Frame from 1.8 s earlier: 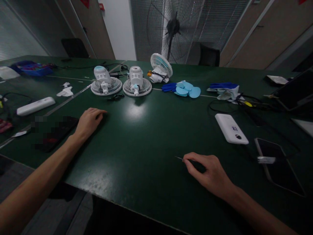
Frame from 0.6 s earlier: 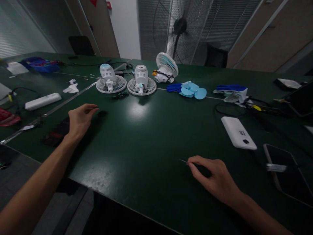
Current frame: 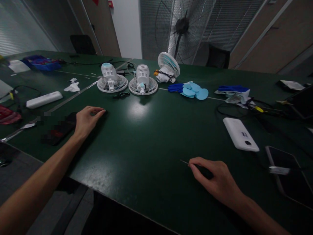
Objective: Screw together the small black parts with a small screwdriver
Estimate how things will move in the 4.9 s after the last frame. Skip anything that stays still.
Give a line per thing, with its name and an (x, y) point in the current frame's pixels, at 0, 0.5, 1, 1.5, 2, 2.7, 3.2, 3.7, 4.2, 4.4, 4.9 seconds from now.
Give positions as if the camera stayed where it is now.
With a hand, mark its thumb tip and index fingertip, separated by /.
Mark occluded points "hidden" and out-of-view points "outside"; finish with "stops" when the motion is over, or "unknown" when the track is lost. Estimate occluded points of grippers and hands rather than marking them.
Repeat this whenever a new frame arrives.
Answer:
small dark green screwdriver: (200, 169) (199, 168) (199, 168) (199, 169) (199, 169) (196, 172) (194, 171) (196, 168) (192, 171) (189, 171) (188, 170)
small black part with green circuit board: (105, 114) (104, 113) (104, 113) (104, 113) (124, 128) (168, 160) (168, 161) (168, 161) (167, 160) (167, 160) (163, 159)
right hand: (192, 169)/(188, 167) (192, 168)/(188, 167) (191, 169)/(186, 166) (192, 169)/(187, 167) (192, 169)/(187, 168) (190, 171)/(185, 170) (189, 170)/(183, 169) (189, 167)/(183, 166) (186, 170)/(180, 169) (184, 170)/(179, 169) (184, 168)/(179, 168)

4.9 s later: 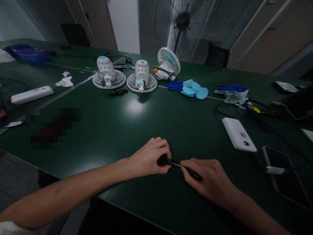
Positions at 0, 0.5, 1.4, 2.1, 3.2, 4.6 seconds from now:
small dark green screwdriver: (189, 171) (186, 169) (179, 164) (196, 154) (200, 152) (198, 153)
small black part with green circuit board: (164, 160) (163, 159) (163, 160) (167, 159) (105, 109) (101, 114)
left hand: (170, 169)/(171, 160) (170, 167)/(170, 160) (168, 167)/(167, 160) (168, 166)/(168, 158) (104, 109)/(107, 107) (107, 112)/(106, 106)
right hand: (185, 170)/(180, 169) (181, 167)/(176, 166) (171, 165)/(168, 159) (185, 154)/(183, 149) (191, 152)/(188, 151) (189, 154)/(186, 151)

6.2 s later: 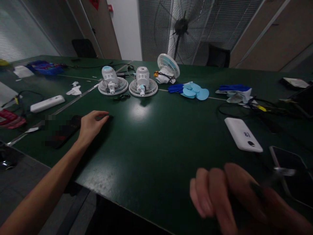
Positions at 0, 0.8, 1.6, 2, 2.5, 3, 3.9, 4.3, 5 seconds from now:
small dark green screwdriver: (259, 191) (210, 158) (209, 158) (210, 159) (209, 160) (209, 160) (195, 173) (194, 176) (192, 175)
small black part with green circuit board: (109, 117) (108, 117) (109, 117) (109, 116) (108, 116) (110, 116) (172, 169) (168, 164) (167, 164)
left hand: (108, 117)/(107, 114) (108, 118)/(107, 115) (109, 118)/(112, 116) (109, 118)/(113, 112) (108, 118)/(108, 109) (111, 118)/(110, 117) (168, 173)/(174, 173) (168, 168)/(174, 164) (168, 168)/(172, 165)
right hand: (250, 177)/(237, 207) (211, 147)/(208, 156) (211, 148)/(208, 157) (211, 148)/(208, 158) (211, 149)/(208, 159) (210, 149)/(208, 159) (190, 174)/(185, 172) (189, 175)/(185, 172) (187, 175)/(183, 171)

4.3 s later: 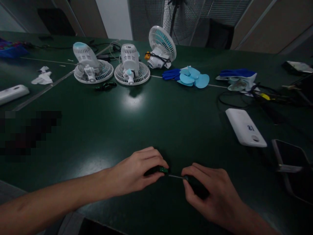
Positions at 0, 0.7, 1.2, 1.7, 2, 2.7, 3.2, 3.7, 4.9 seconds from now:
small dark green screwdriver: (193, 183) (191, 181) (193, 183) (205, 174) (204, 176) (202, 179) stops
small black part with green circuit board: (162, 170) (161, 171) (163, 173) (168, 181) (160, 166) (108, 128) (84, 109) (86, 112) (86, 112)
left hand: (163, 176)/(170, 170) (163, 176)/(167, 172) (164, 180)/(168, 177) (168, 193)/(176, 171) (137, 154)/(146, 144) (137, 151)/(141, 140) (89, 112)/(88, 103) (77, 111)/(81, 105) (77, 109)/(80, 106)
right hand: (187, 182)/(182, 179) (184, 181)/(180, 176) (187, 182)/(182, 181) (196, 169)/(191, 168) (195, 172)/(189, 171) (193, 175)/(187, 173) (192, 174)/(186, 173) stops

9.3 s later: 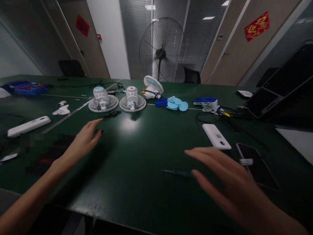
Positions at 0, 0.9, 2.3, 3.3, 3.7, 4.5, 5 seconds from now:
small dark green screwdriver: (179, 173) (178, 157) (178, 157) (177, 158) (182, 159) (182, 168) (181, 167)
small black part with green circuit board: (100, 132) (98, 133) (99, 132) (103, 132) (152, 158) (163, 163) (158, 162)
left hand: (101, 132)/(101, 122) (95, 132)/(94, 130) (99, 132)/(98, 130) (103, 134)/(103, 131) (150, 161)/(154, 153) (162, 168)/(164, 169) (162, 167)/(165, 161)

